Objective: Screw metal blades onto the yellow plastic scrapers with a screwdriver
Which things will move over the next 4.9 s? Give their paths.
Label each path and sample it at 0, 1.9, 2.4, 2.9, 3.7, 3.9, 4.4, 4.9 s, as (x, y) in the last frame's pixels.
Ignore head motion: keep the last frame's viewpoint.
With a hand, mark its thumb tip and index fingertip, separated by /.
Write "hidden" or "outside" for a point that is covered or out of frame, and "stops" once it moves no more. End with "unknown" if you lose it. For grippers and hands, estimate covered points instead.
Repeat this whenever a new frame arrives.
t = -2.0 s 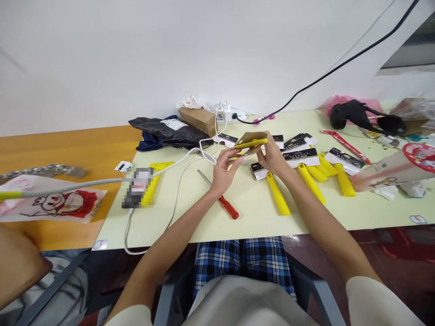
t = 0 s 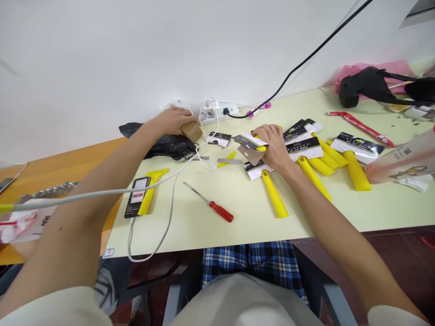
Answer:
yellow scraper with card sleeve: (251, 148) (250, 148) (253, 145) (259, 124) (242, 160) (238, 162) (235, 171) (237, 171)
right hand: (254, 141)/(250, 137) (255, 145)/(250, 139) (258, 143)/(252, 139) (255, 137)/(258, 132) (243, 152)/(256, 161) (239, 161)/(254, 168) (232, 168)/(251, 169) (235, 170)/(251, 171)

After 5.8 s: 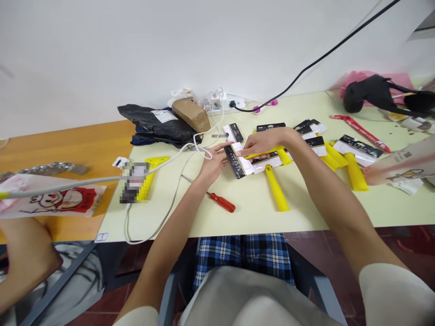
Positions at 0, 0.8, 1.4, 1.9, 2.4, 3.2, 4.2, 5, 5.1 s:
yellow scraper with card sleeve: (245, 158) (250, 139) (269, 150) (284, 178) (286, 176) (274, 168) (286, 178) (286, 173) (285, 172)
yellow scraper with card sleeve: (271, 176) (271, 176) (271, 176) (277, 178) (279, 175) (282, 187) (281, 186) (282, 177) (281, 176)
yellow scraper with card sleeve: (313, 146) (313, 146) (315, 156) (324, 175) (324, 175) (324, 175) (344, 124) (293, 162) (293, 163)
yellow scraper with card sleeve: (273, 130) (273, 130) (273, 130) (272, 136) (293, 139) (288, 168) (295, 178) hidden hidden
left hand: (236, 153)/(234, 143) (234, 129)/(233, 128) (274, 146)/(271, 147) (277, 152)/(278, 150) (275, 151)/(273, 151) (286, 153)/(269, 155) (277, 166)/(265, 158) (288, 153)/(278, 150) (286, 157)/(277, 148)
right hand: (235, 160)/(258, 157) (250, 128)/(262, 141) (306, 158)/(303, 156) (271, 143)/(276, 138) (292, 146)/(291, 139) (285, 179)/(283, 174) (330, 141)/(334, 128) (286, 160)/(293, 170) (297, 152)/(299, 159)

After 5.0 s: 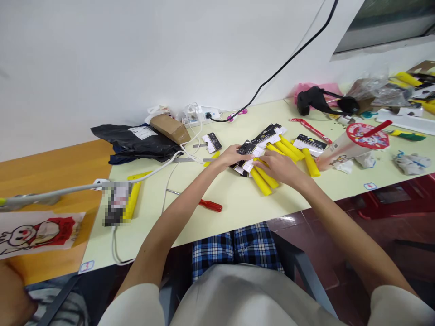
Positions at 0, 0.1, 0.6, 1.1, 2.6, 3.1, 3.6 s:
drink cup with red straw: (350, 146) (350, 146) (350, 146) (350, 146) (350, 146) (369, 107) (310, 101)
yellow scraper with card sleeve: (259, 161) (259, 162) (255, 165) (253, 167) (265, 157) stops
left hand: (256, 155)/(251, 152) (256, 158)/(250, 150) (251, 160)/(246, 153) (249, 162)/(244, 154) (259, 149)/(254, 146) stops
right hand: (255, 160)/(264, 167) (264, 152)/(267, 158) (278, 150)/(280, 144) (278, 154)/(278, 143) (301, 147)/(301, 139) (336, 110)/(364, 100) (297, 122)/(323, 106)

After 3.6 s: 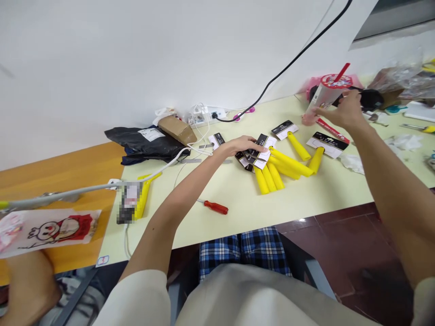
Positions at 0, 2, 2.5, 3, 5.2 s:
yellow scraper with card sleeve: (320, 151) (332, 163) (311, 153) (290, 144) (316, 134)
yellow scraper with card sleeve: (259, 174) (261, 176) (261, 182) (262, 184) (283, 152)
yellow scraper with card sleeve: (275, 152) (277, 155) (271, 159) (269, 161) hidden
left hand: (269, 151)/(264, 149) (270, 154)/(263, 146) (268, 157)/(261, 150) (267, 159)/(259, 150) (257, 139)/(256, 136)
right hand: (309, 121)/(340, 102) (322, 157)/(319, 146) unknown

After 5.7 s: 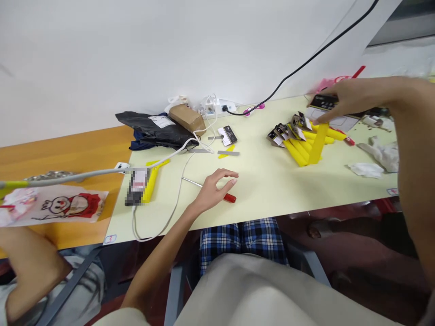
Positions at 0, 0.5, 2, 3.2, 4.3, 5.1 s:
red-handled screwdriver: (212, 190) (212, 190) (212, 190) (265, 130) (246, 114) (246, 122)
yellow scraper with card sleeve: (324, 125) (249, 150) (237, 164) (231, 174) (226, 168) (223, 170)
left hand: (236, 181)/(239, 176) (252, 163)/(251, 157) (238, 165)/(237, 159) (236, 169)/(233, 163) (227, 162)/(217, 158) (226, 162)/(224, 156)
right hand: (306, 100)/(318, 104) (254, 142)/(253, 124) (233, 146)/(237, 148) (268, 139)/(275, 108) (251, 113)/(245, 99) (243, 122)/(248, 113)

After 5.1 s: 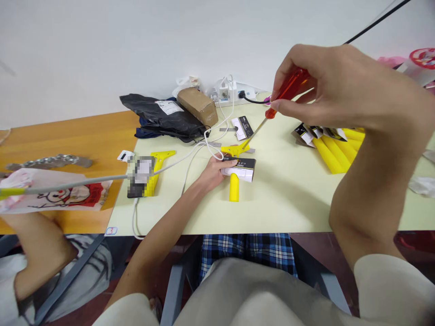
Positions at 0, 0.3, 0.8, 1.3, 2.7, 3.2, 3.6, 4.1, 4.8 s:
red-handled screwdriver: (272, 111) (271, 118) (272, 118) (269, 119) (261, 115) (270, 121) (270, 120) (269, 128) (269, 128)
yellow scraper with card sleeve: (235, 170) (236, 171) (235, 169) (235, 170) (239, 174) (243, 186) stops
left hand: (240, 162)/(238, 154) (239, 163)/(237, 154) (238, 161)/(236, 151) (239, 162)/(236, 151) (244, 165)/(240, 158) (250, 179)/(248, 170) (250, 178)/(248, 170) (248, 173)/(248, 168) (248, 174)/(246, 166)
right hand: (271, 111)/(282, 97) (272, 111)/(274, 105) (268, 117)/(269, 105) (271, 113)/(269, 96) (264, 96)/(267, 94) (269, 103)/(274, 96) (270, 100)/(276, 94) (279, 119)/(271, 111) (283, 110)/(273, 110)

